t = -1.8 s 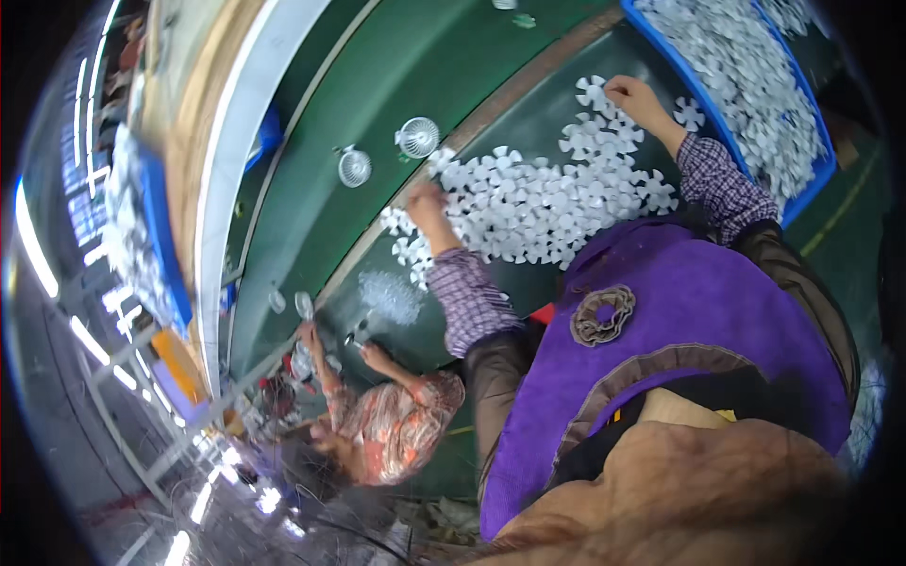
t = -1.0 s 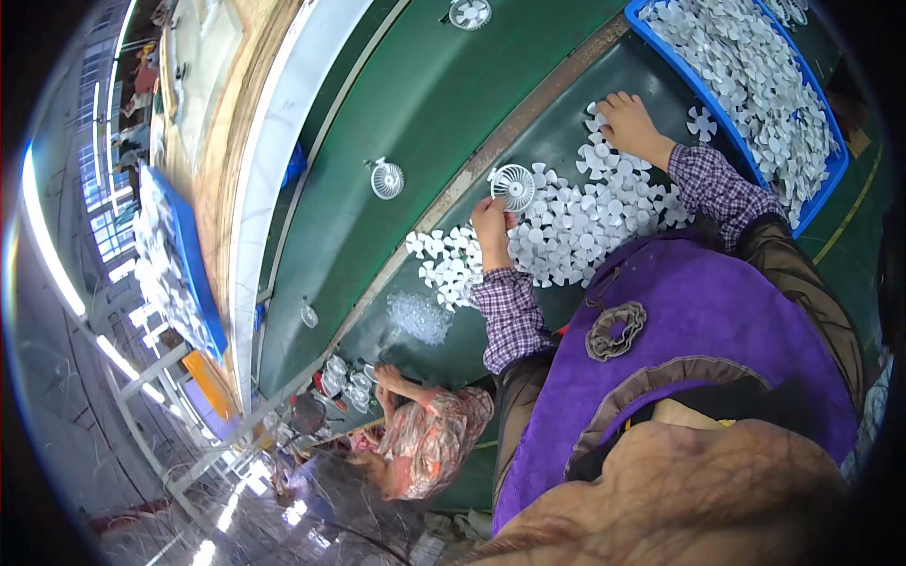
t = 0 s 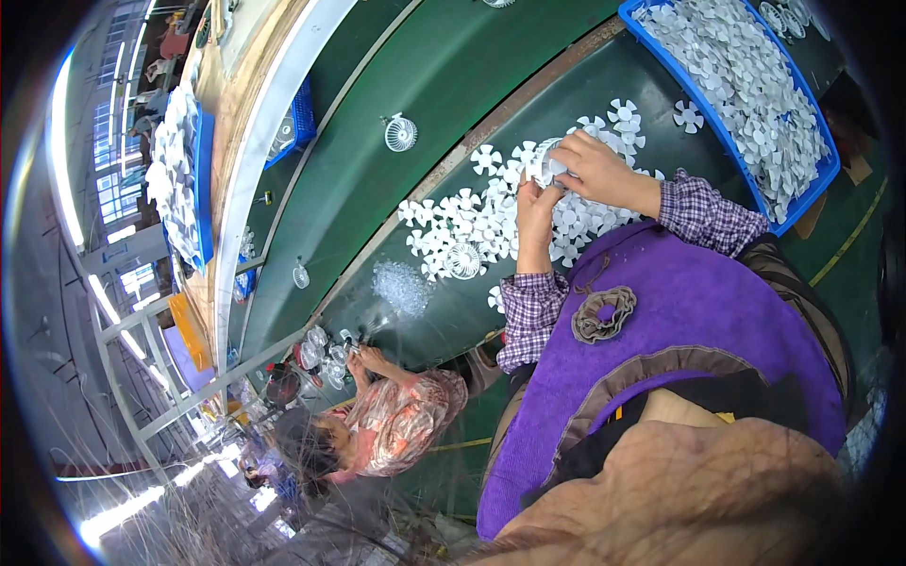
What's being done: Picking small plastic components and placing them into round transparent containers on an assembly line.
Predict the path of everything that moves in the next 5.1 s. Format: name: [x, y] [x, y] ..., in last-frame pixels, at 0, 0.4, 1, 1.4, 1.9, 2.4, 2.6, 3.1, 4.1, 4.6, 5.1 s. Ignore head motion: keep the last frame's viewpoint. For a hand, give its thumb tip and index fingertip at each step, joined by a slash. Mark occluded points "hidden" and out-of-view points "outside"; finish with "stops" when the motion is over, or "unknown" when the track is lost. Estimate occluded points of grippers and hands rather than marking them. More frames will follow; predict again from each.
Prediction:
round white fan guard: [549, 161] [547, 164] [566, 195] [544, 3] [544, 3] [544, 3] [544, 3] [544, 3] hidden hidden hidden
round white fan guard: [401, 134] [401, 134] [401, 134] [401, 134] [401, 134] [455, 69] [484, 81] [601, 179] [562, 172] [561, 193] [541, 119]
white plastic fan blade: [552, 160] [550, 162] [566, 195] [544, 3] [544, 3] [544, 3] [544, 3] [544, 3] hidden hidden hidden
white plastic fan blade: hidden hidden hidden hidden hidden hidden hidden [603, 116] [573, 162] [582, 186] [553, 115]
left hand: [559, 182]/[554, 166] [557, 168]/[548, 157] [563, 193]/[562, 186] [542, 204]/[547, 200] [441, 139]/[441, 137] [438, 114]/[439, 114] [469, 105]/[468, 105] [511, 161]/[507, 155] [573, 174]/[565, 169] [575, 195]/[569, 185] [513, 280]/[510, 279]
right hand: [564, 179]/[554, 157] [565, 176]/[555, 157] [574, 191]/[567, 172] [586, 102]/[589, 95] [628, 130]/[631, 118] [615, 134]/[615, 121] [610, 137]/[609, 121] [618, 132]/[619, 116] [585, 185]/[573, 164] [587, 190]/[572, 165] [558, 123]/[555, 117]

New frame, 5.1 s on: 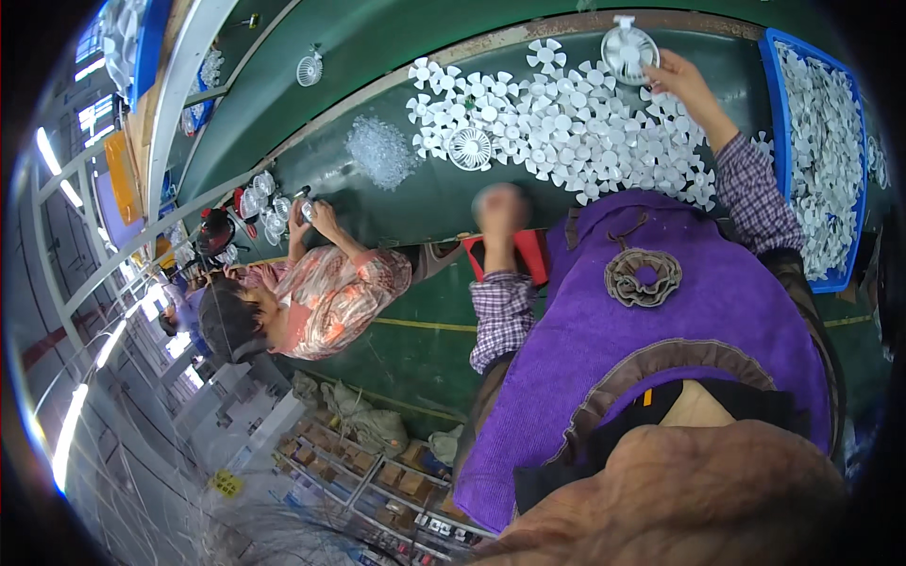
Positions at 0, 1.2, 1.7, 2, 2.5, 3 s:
round white fan guard: [630, 54] outside stops
round white fan guard: [470, 147] [468, 148] [602, 137] [619, 127] [628, 146] [630, 156]
white plastic fan blade: [630, 54] outside stops
white plastic fan blade: hidden [696, 123] [694, 121] [700, 131] [710, 158] [715, 144]
left hand: [515, 191]/[509, 188] [460, 159]/[458, 153] [568, 136]/[567, 124] [581, 135]/[572, 108] [575, 127]/[575, 116] [576, 133]/[575, 122]
right hand: [648, 68]/[642, 60] [710, 130]/[709, 127] [696, 126]/[700, 118] [710, 129]/[704, 121] [710, 167]/[705, 145] [710, 146]/[707, 136]

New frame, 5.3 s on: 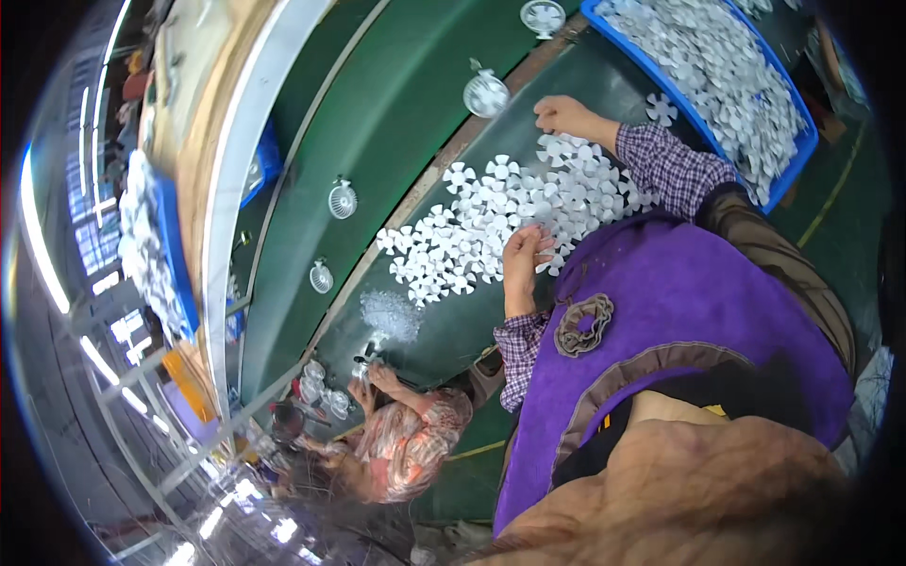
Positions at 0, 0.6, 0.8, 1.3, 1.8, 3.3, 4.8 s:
round white fan guard: [343, 201] [343, 201] [343, 201] [343, 201] [343, 201] [343, 201] [537, 207]
white plastic fan blade: [661, 109] [599, 114] [574, 115] [574, 115] [574, 115] [574, 115] hidden
left hand: [534, 230]/[539, 227] [551, 271]/[551, 278] [557, 269]/[558, 272] [578, 247]/[581, 238] [581, 249]/[589, 246] [384, 164]/[384, 168] [527, 209]/[516, 194]
right hand: [539, 129]/[537, 124] [627, 134]/[619, 113] [652, 169]/[650, 166] [608, 199]/[600, 192] [608, 236]/[603, 234] [614, 184]/[620, 197] [603, 116]/[600, 96]

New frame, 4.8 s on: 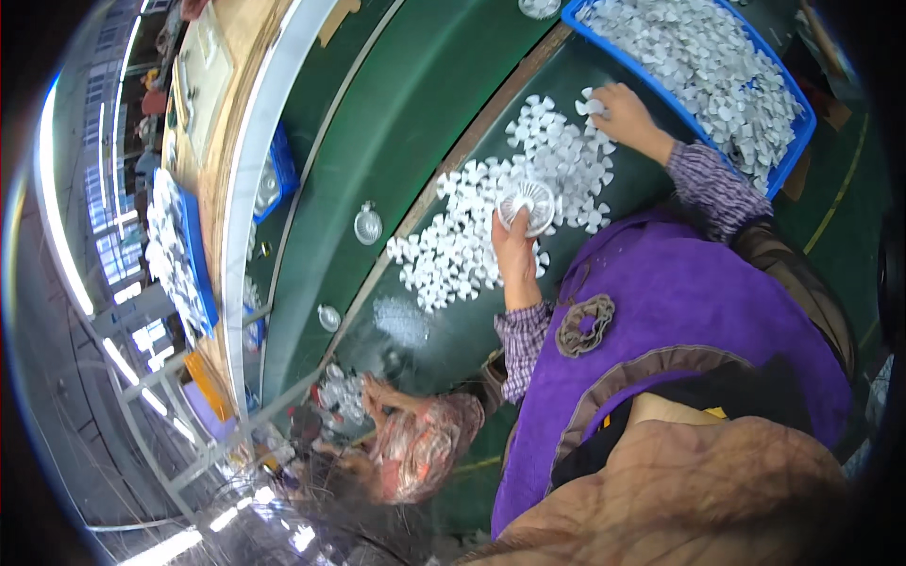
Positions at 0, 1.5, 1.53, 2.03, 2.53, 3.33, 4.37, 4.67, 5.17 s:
round white fan guard: [525, 208] [523, 91] [522, 80] outside stops
round white fan guard: [368, 225] [368, 225] [368, 225] [368, 225] [380, 186] [550, 181] [560, 177] [591, 177] [580, 158]
white plastic fan blade: [590, 105] [536, 85] [534, 75] outside stops
white plastic fan blade: hidden hidden hidden [610, 135] [612, 126] [614, 110] [543, 180] [545, 183] [535, 179]
left hand: [524, 211]/[514, 196] [477, 208]/[475, 201] [469, 212]/[468, 206] [395, 220]/[396, 218] [403, 210]/[402, 206] [521, 200]/[526, 194] [544, 194]/[534, 180] [542, 193]/[534, 183] [529, 179]/[529, 176]
right hand: [597, 117]/[594, 97] [533, 95]/[528, 95] [536, 88]/[533, 88] [607, 107]/[614, 114] [530, 129]/[533, 110] [627, 112]/[621, 98] [552, 193]/[541, 173] [559, 187]/[555, 164] [554, 183]/[544, 159]

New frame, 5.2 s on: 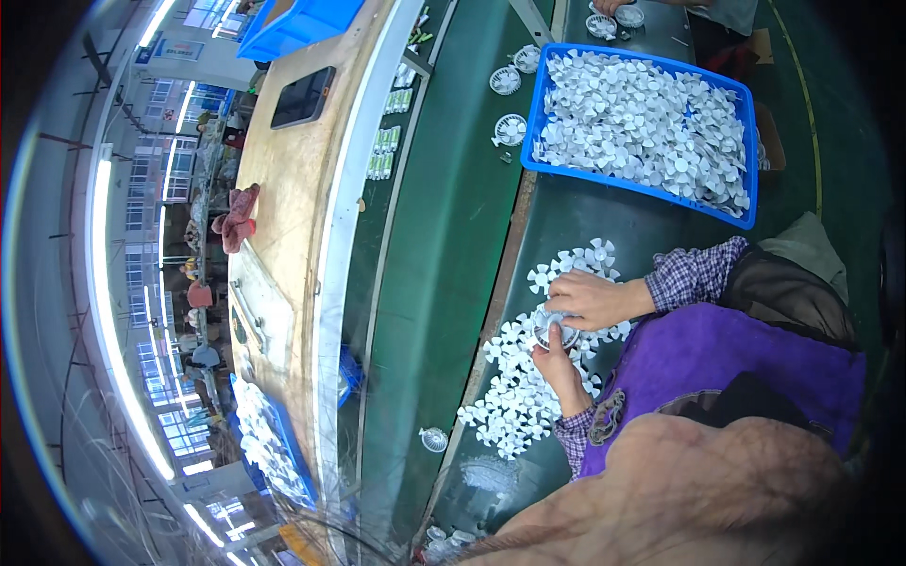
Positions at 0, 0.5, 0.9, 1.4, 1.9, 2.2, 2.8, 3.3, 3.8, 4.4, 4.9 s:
round white fan guard: [556, 325] [548, 325] [538, 314] [526, 294] [522, 355] [520, 378] [530, 385] [539, 380] [556, 356] [465, 285] [465, 285]
white plastic fan blade: [556, 325] [548, 326] [538, 315] [526, 295] [522, 355] [519, 379] [529, 387] [538, 381] [556, 356] [465, 285] [465, 285]
left hand: [552, 326]/[552, 324] [544, 329]/[541, 324] [521, 303]/[515, 302] [525, 307]/[520, 306] [536, 344]/[537, 342] [542, 363]/[529, 359] [549, 356]/[536, 355] [558, 361]/[544, 354] [567, 355]/[570, 347] [485, 394]/[484, 392] [459, 376]/[460, 377]
right hand: [570, 325]/[553, 310] [546, 148]/[543, 140] [528, 79]/[529, 78] [524, 156]/[521, 154] [547, 347]/[528, 345] [546, 365]/[525, 363] [553, 355]/[533, 357] [563, 337]/[549, 327] [559, 327]/[556, 321] [571, 231]/[574, 233] [599, 212]/[601, 213]

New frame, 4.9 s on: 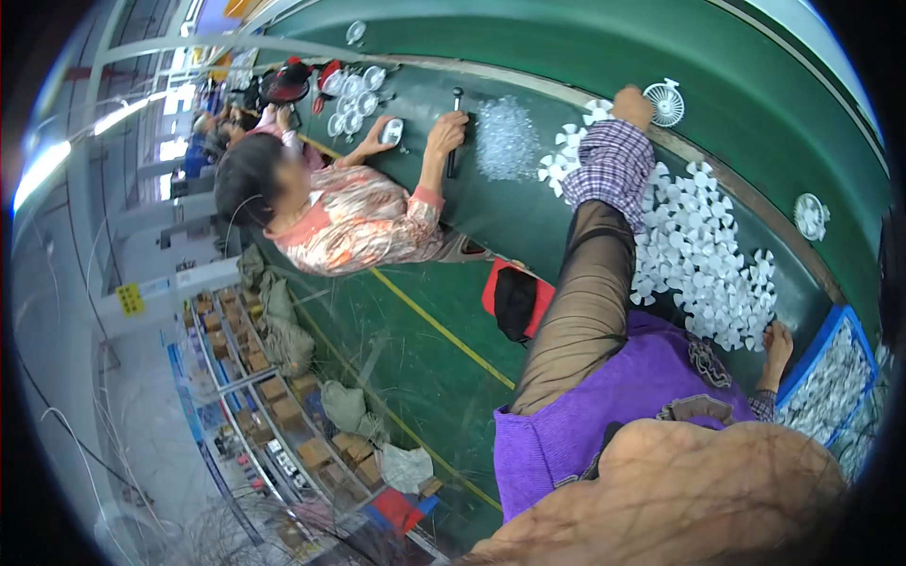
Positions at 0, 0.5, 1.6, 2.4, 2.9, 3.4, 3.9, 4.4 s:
round white fan guard: [662, 105] [603, 117] [697, 274] [731, 289] [719, 307] [757, 233] [842, 282] [842, 282]
white plastic fan blade: hidden hidden [767, 264] [728, 284] [714, 302] [755, 231] [842, 282] [842, 282]
left hand: [638, 97]/[631, 96] [592, 111]/[587, 113] [665, 259]/[669, 237] [692, 276]/[701, 255] [695, 289]/[701, 269] [689, 274]/[690, 267] [660, 281]/[656, 283] [647, 291]/[643, 293]
right hand: [777, 320]/[774, 319] [778, 313]/[775, 315] [767, 278]/[772, 276] [709, 287]/[724, 266] [708, 302]/[723, 279] [747, 249]/[751, 237] [701, 488]/[714, 485] outside/[639, 556]

